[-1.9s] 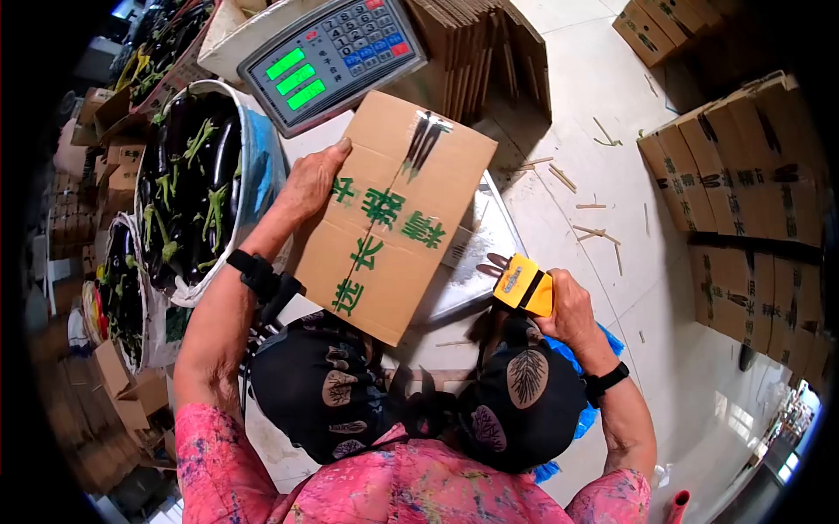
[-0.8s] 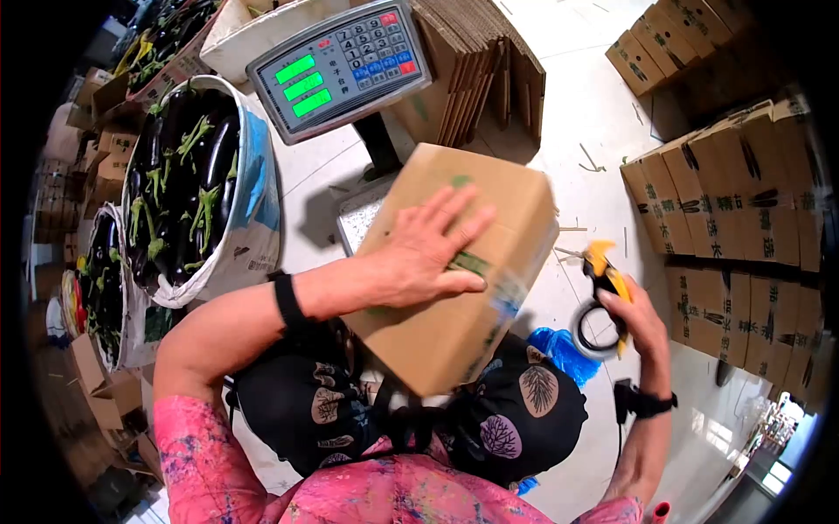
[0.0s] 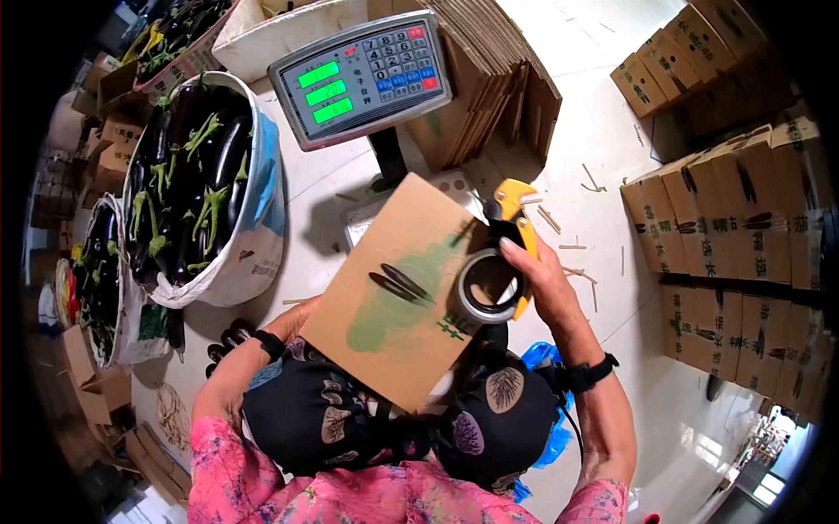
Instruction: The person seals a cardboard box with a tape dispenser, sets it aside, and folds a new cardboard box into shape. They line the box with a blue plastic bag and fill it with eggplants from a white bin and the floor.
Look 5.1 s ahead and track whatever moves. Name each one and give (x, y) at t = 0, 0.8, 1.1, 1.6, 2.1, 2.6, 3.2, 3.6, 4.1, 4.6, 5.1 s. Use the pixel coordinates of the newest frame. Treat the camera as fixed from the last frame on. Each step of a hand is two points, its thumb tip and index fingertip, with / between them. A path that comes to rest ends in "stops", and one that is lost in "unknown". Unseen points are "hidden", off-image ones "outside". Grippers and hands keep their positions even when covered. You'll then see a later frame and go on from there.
cardboard box with green print: (400, 291) (457, 285) (457, 283) (455, 293) (455, 293) (455, 293) (455, 293) (455, 293) (455, 293) (455, 293) (455, 286)
yellow tape dispenser: (502, 252) (582, 291) (587, 271) (479, 261) (430, 335) (442, 310) (398, 287) (389, 275) (434, 275) (440, 277) (445, 274)
left hand: (336, 294)/(347, 298) (380, 196)/(379, 191) (392, 209)/(394, 174) (338, 273)/(413, 245) (361, 258)/(373, 272) (287, 253)/(314, 230) (326, 241)/(337, 250) (304, 223)/(310, 227) (272, 219)/(275, 238) (284, 223)/(289, 236) (346, 239)/(346, 242)
right hand: (505, 245)/(501, 243) (605, 291)/(578, 274) (568, 329)/(588, 255) (448, 340)/(493, 235) (436, 374)/(454, 288) (442, 355)/(450, 281) (410, 329)/(413, 263) (414, 324)/(408, 254) (458, 319)/(456, 254) (451, 317)/(461, 266) (452, 309)/(461, 259)

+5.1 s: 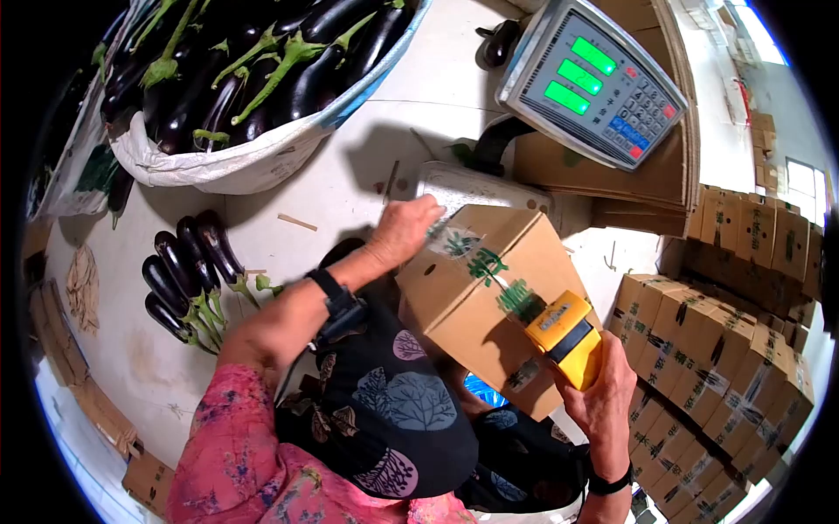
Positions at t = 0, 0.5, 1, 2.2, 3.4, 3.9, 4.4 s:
cardboard box with green print: (492, 301) (492, 303) (495, 302) (512, 316) stops
yellow tape dispenser: (566, 341) (568, 341) (575, 347) (589, 401) (542, 363) (532, 370) (541, 377)
left hand: (442, 213)/(435, 213) (443, 230)/(438, 223) (478, 204)/(479, 196) (531, 250)/(549, 229) (547, 210)/(541, 165) (550, 211)/(531, 172) (544, 206)/(529, 166)
right hand: (557, 372)/(593, 341) (557, 369)/(592, 340) (562, 376)/(596, 342) (587, 420)/(612, 407) (539, 379)/(564, 367) (536, 387)/(554, 378) (550, 403)/(562, 394)

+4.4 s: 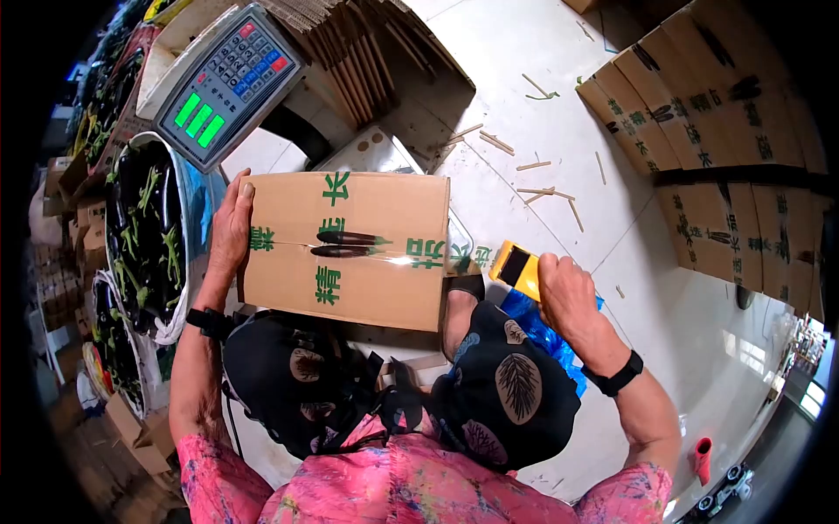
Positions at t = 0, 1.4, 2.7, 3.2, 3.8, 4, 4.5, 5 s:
cardboard box with green print: (346, 249) (357, 254) (402, 221) (546, 152) (546, 124) stops
left hand: (245, 188)/(244, 172) (243, 201)/(274, 187) (278, 191)/(312, 190) (445, 53)/(479, 81) (442, 50)/(476, 21) (426, 35)/(442, 3) (400, 14)/(409, 5) (396, 14)/(392, 12)
right hand: (550, 292)/(551, 272) (459, 190)/(451, 171) (510, 218)/(480, 222) (612, 203)/(590, 208) (592, 175)/(576, 190) (592, 174)/(577, 187) (593, 177)/(588, 178) (592, 175)/(589, 178)

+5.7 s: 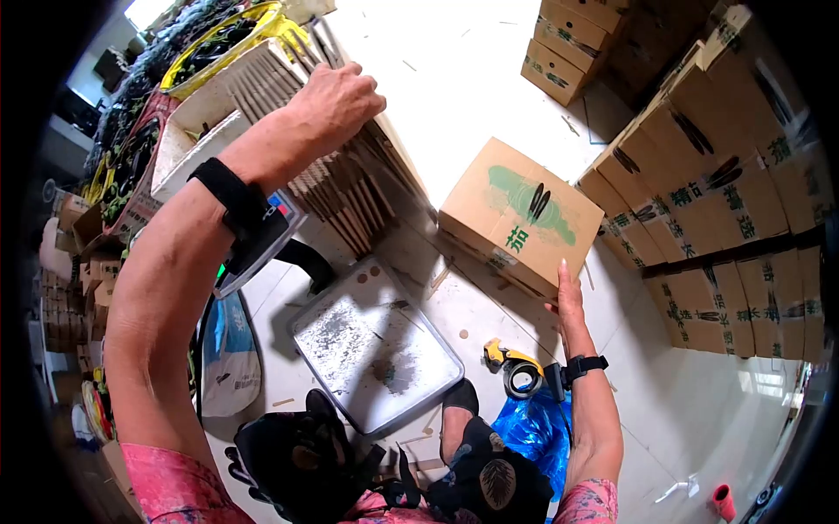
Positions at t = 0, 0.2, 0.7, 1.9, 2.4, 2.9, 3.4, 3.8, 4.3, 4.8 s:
plain foldable cardboard box: (387, 138) (357, 121) (221, 156) hidden hidden hidden hidden (88, 239) (60, 342) (113, 395)
flattened cardboard box with green patch: (379, 135) (363, 120) (270, 86) (131, 205) (132, 210) (130, 219) (130, 217) (101, 201) (54, 333) (104, 408)
left hand: (356, 108)/(363, 102) (318, 110)/(329, 99) (103, 160)/(114, 142) (99, 354)/(93, 338) (102, 359)/(93, 338) (104, 366)/(94, 347) (103, 374)/(93, 350) (89, 384)/(75, 368) unknown
right hand: (561, 261)/(565, 271) (533, 283)/(573, 270) (428, 228)/(456, 170) (289, 212)/(298, 147) (278, 196)/(292, 136) (287, 193)/(294, 132) (301, 212)/(291, 143) (298, 219)/(294, 155) (380, 249)/(382, 208) (309, 356)/(307, 309)

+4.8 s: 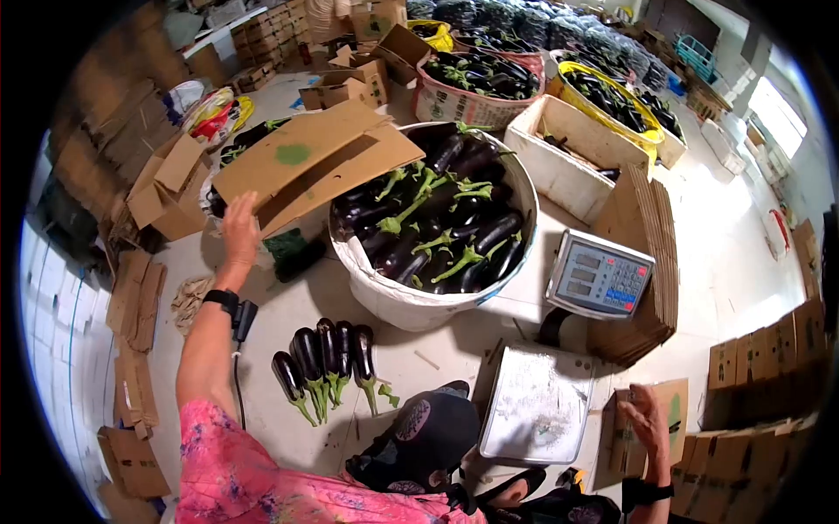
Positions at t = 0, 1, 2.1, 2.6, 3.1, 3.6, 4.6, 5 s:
plain foldable cardboard box: (343, 170) (643, 477) (606, 449) (610, 451) (615, 446) (616, 409) (610, 431) (598, 423)
flattened cardboard box with green patch: (299, 151) (335, 160) stops
left hand: (248, 216)/(254, 193) (587, 515)/(586, 502) (669, 388)/(650, 326) (638, 349)/(665, 293) (612, 358)/(619, 345) (573, 348)/(590, 337) (567, 413)/(600, 361) (569, 390)/(592, 362)
right hand: (622, 407)/(634, 386) (652, 471)/(670, 444) (615, 458)/(619, 454) (647, 443)/(642, 455) (669, 407)/(668, 414) (629, 456)/(638, 442) (573, 481)/(575, 478) (568, 432)/(592, 397)

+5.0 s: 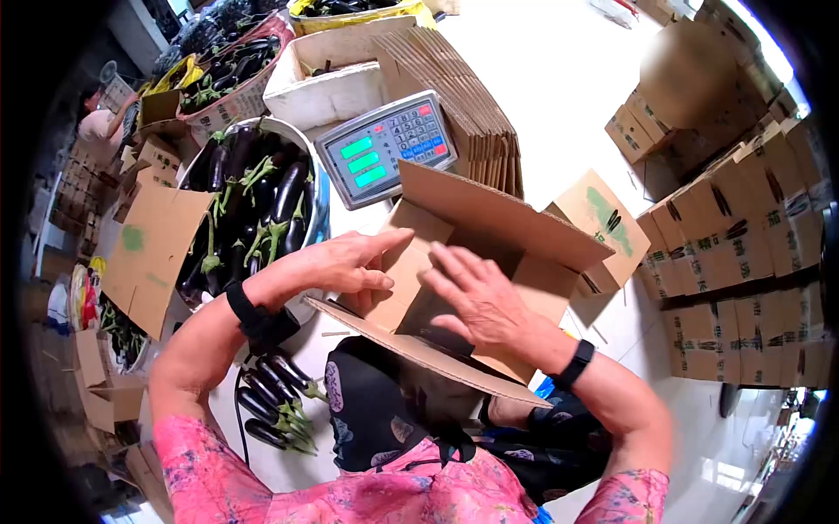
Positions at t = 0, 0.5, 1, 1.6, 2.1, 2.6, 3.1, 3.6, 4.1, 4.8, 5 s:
yellow tape dispenser: (566, 352) (566, 352) (566, 352) (566, 352) (566, 352) (559, 348) (593, 315) (644, 258) (489, 249) (466, 251) (461, 256)
plain foldable cardboard box: (465, 288) (465, 286) (457, 293) (456, 289) (471, 297) (468, 304) (471, 304) (469, 298) (435, 292) (394, 300) (394, 300)
left hand: (391, 282)/(406, 235) (347, 244)/(349, 201) (378, 204)/(388, 201) (411, 200)/(421, 201) (415, 208)/(422, 207) (418, 206)/(424, 206) (420, 205)/(427, 205) (410, 213)/(419, 208) (400, 213)/(408, 206) (403, 215)/(413, 249) (402, 220)/(413, 242)
right hand: (439, 320)/(429, 269) (441, 315)/(428, 272) (505, 291)/(536, 257) (479, 339)/(508, 268) (614, 320)/(614, 315) (571, 354)/(582, 337) (592, 324)/(601, 315) (647, 290)/(639, 258) (486, 292)/(501, 240) (470, 300)/(487, 245) (467, 301)/(483, 246)

